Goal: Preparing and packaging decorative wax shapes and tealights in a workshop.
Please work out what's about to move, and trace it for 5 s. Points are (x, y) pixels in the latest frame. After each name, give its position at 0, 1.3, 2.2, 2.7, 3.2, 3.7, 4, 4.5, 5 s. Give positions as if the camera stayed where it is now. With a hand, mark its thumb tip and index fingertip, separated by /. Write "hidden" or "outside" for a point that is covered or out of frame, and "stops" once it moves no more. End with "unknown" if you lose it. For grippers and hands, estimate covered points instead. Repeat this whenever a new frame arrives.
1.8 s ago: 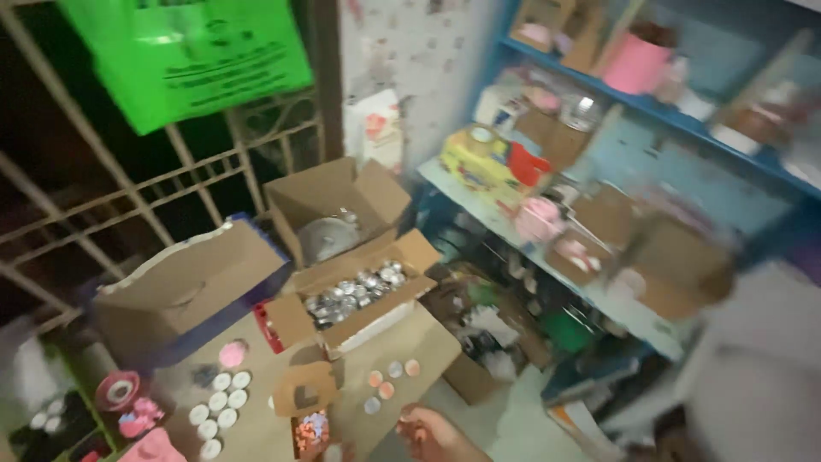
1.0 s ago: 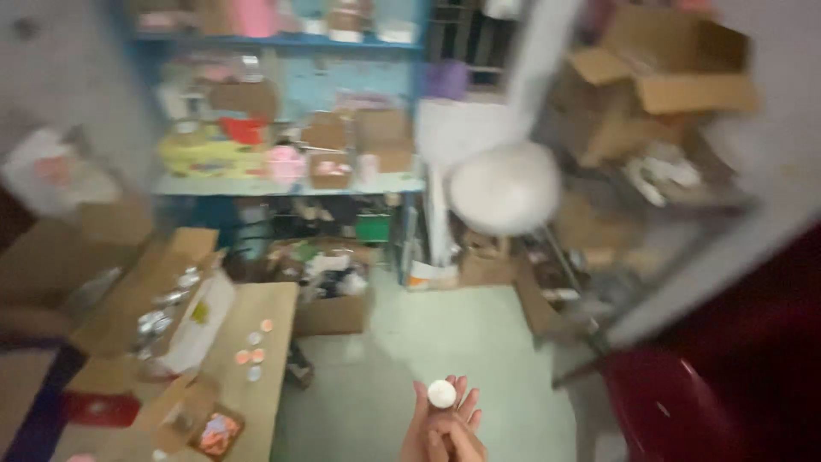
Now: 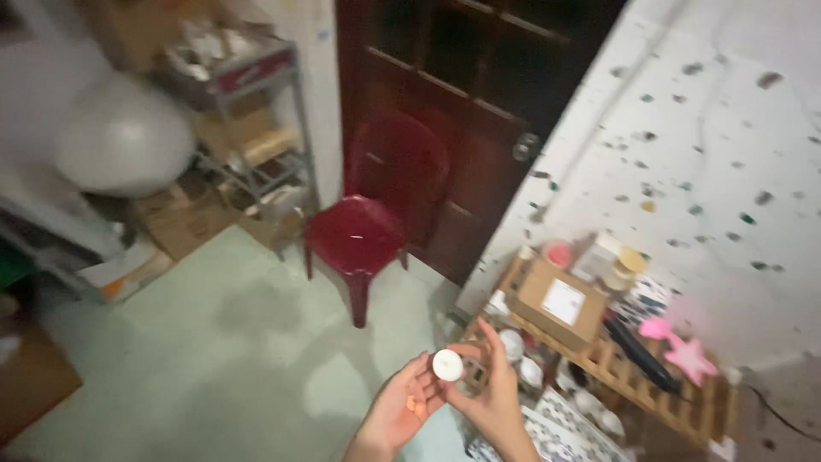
white tealight candle: (448, 366) (504, 341) (501, 299) (519, 302) (500, 296) (506, 300) (505, 304) (506, 309) (508, 314)
black heat gun with red nozzle: (640, 354) (624, 346) (648, 309) (679, 263) (613, 203) (600, 209) (600, 216) (598, 223) (593, 220)
round orange wax shape: (410, 403) (477, 376) (477, 343) (489, 349) (470, 345) (474, 349) (473, 354) (471, 361) (473, 366)
small orange wax heart: (419, 409) (488, 383) (490, 346) (504, 354) (483, 350) (488, 354) (487, 358) (487, 366) (487, 370)
left hand: (417, 356)/(445, 359) (473, 335)/(502, 337) (495, 330)/(496, 301) (460, 299)/(520, 297) (438, 293)/(502, 292) (441, 295)/(507, 294) (440, 300)/(506, 299) (441, 305)/(507, 304) (442, 308)/(509, 308)
right hand: (445, 385)/(479, 321) (643, 343)/(628, 334) unknown

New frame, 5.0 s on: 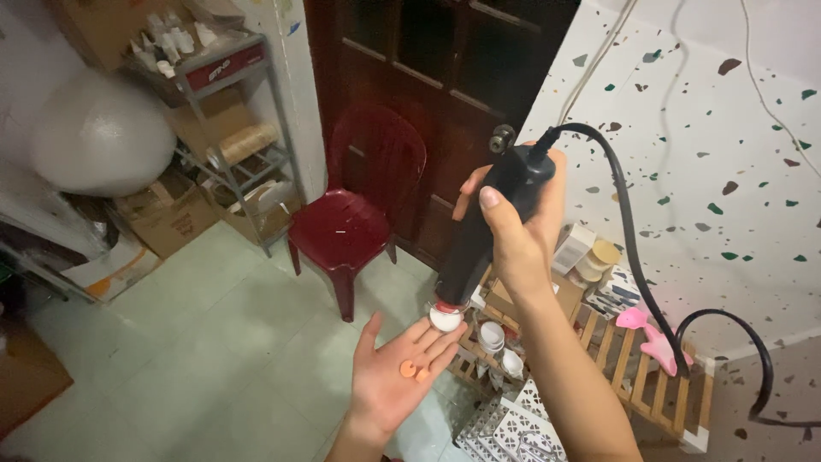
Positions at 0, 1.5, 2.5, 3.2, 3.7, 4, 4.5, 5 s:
white tealight candle: (445, 317) (423, 314) (456, 299) stops
black heat gun with red nozzle: (494, 227) (454, 226) (487, 205) (497, 201) stops
round orange wax shape: (408, 370) (388, 364) (425, 349) stops
small orange wax heart: (422, 373) (400, 369) (439, 353) stops
left hand: (378, 312)/(448, 311) (357, 311)/(425, 308) (392, 298)/(458, 293) (397, 297)/(464, 292) stops
right hand: (485, 192)/(513, 159) (450, 177)/(474, 153) (487, 155)/(496, 137) stops

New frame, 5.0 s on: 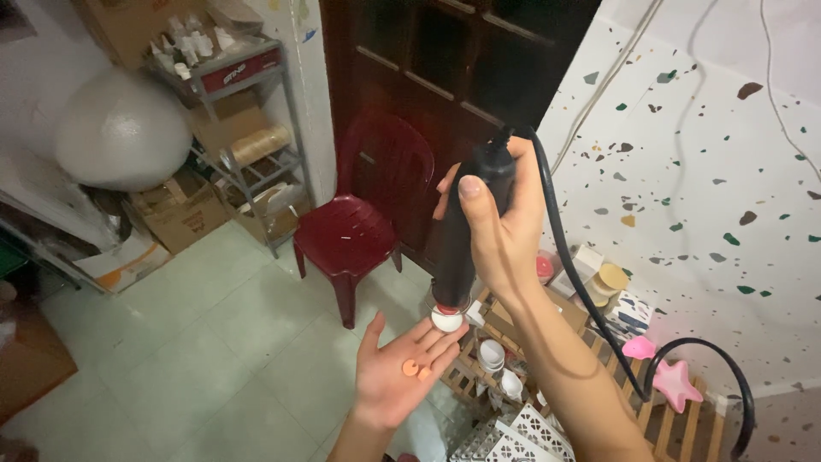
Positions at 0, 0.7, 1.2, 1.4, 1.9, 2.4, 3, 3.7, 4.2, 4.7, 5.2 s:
white tealight candle: (446, 318) (449, 319) (459, 317) (468, 318) (510, 321) (515, 311) (513, 308) (493, 304) (479, 301) (468, 305) (476, 316)
black heat gun with red nozzle: (471, 225) (475, 225) (493, 222) (577, 219) (643, 404) (593, 368) (604, 377) (621, 361) stops
round orange wax shape: (410, 368) (411, 369) (422, 366) (432, 367) (474, 364) (482, 352) (480, 354) (469, 356) (455, 357) (446, 360) (446, 369)
small orange wax heart: (425, 372) (426, 373) (436, 372) (446, 372) (487, 371) (494, 360) (494, 360) (484, 362) (473, 374) (468, 360) (491, 323)
left hand: (381, 312)/(450, 312) (382, 313)/(452, 312) (394, 310)/(462, 313) (405, 312)/(471, 314) (449, 310)/(512, 316) (457, 299)/(520, 305) (449, 301)/(516, 304) (430, 309)/(493, 300) (414, 309)/(480, 295) (406, 312)/(468, 300) (411, 315)/(478, 309)
right hand: (467, 177)/(479, 156) (473, 176)/(484, 158) (491, 176)/(510, 155) (648, 176)/(643, 166) (717, 430)/(700, 450) (605, 385)/(621, 381) (622, 404)/(625, 408) (481, 375)/(486, 346) (474, 384)/(482, 357) (471, 375)/(465, 347) (496, 333)/(518, 281)

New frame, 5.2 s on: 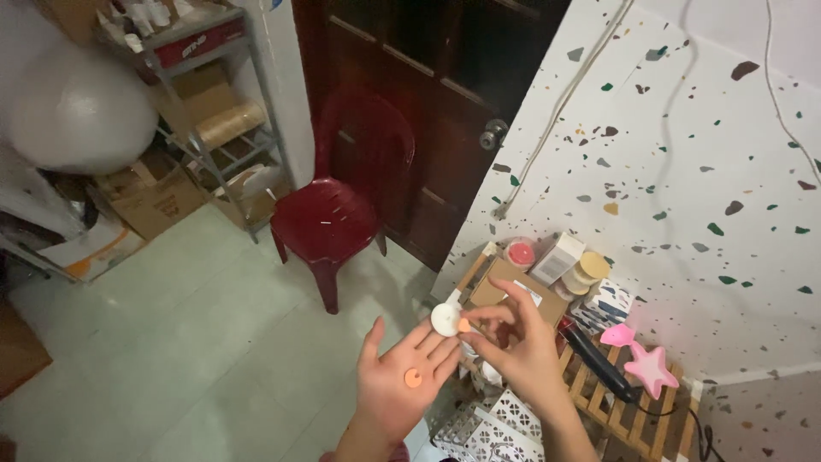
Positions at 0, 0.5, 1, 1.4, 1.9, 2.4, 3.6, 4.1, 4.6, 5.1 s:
white tealight candle: (446, 320) (450, 325) (452, 326) (450, 324) (451, 322) (452, 327) (467, 365) (469, 367) (469, 368) (458, 356)
round orange wax shape: (413, 377) (414, 382) (416, 385) (416, 380) (424, 368) (449, 366) (463, 357) (467, 359) (468, 361) (456, 350)
small orange wax heart: (463, 326) (459, 327) (461, 327) (458, 325) (457, 323) (459, 329) (473, 369) (475, 372) (476, 374) (463, 362)
left hand: (377, 319)/(450, 312) (382, 325)/(453, 321) (383, 326)/(458, 320) (378, 322)/(456, 317) (382, 319)/(453, 317) (383, 314)/(458, 318) (413, 328)/(469, 352) (418, 331)/(472, 355) (419, 327)/(471, 355) (409, 319)/(461, 346)
right hand: (468, 336)/(493, 280) (469, 335)/(484, 272) (460, 326)/(470, 279) (465, 339)/(484, 304) (431, 372)/(425, 362) (465, 364)/(452, 351) (471, 353)/(465, 345) (471, 355)/(467, 349) (471, 358)/(465, 351) (475, 344)/(467, 334)

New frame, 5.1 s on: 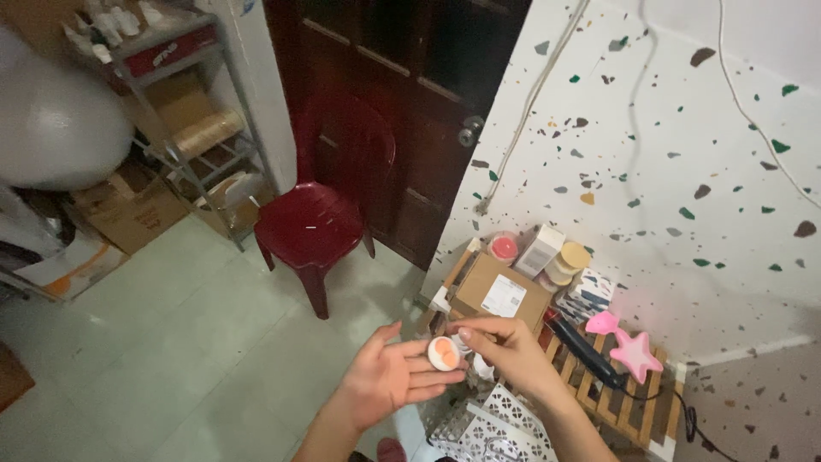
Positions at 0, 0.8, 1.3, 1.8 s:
white tealight candle: (444, 353) (401, 337) (285, 368) outside
round orange wax shape: (441, 346) (402, 331) (286, 360) outside
small orange wax heart: (449, 358) (408, 341) (291, 371) outside
left hand: (393, 319)/(447, 343) (393, 340)/(407, 333) (283, 375)/(292, 357) outside
right hand: (460, 340)/(452, 331) (405, 355)/(424, 287) (294, 382)/(293, 308) outside

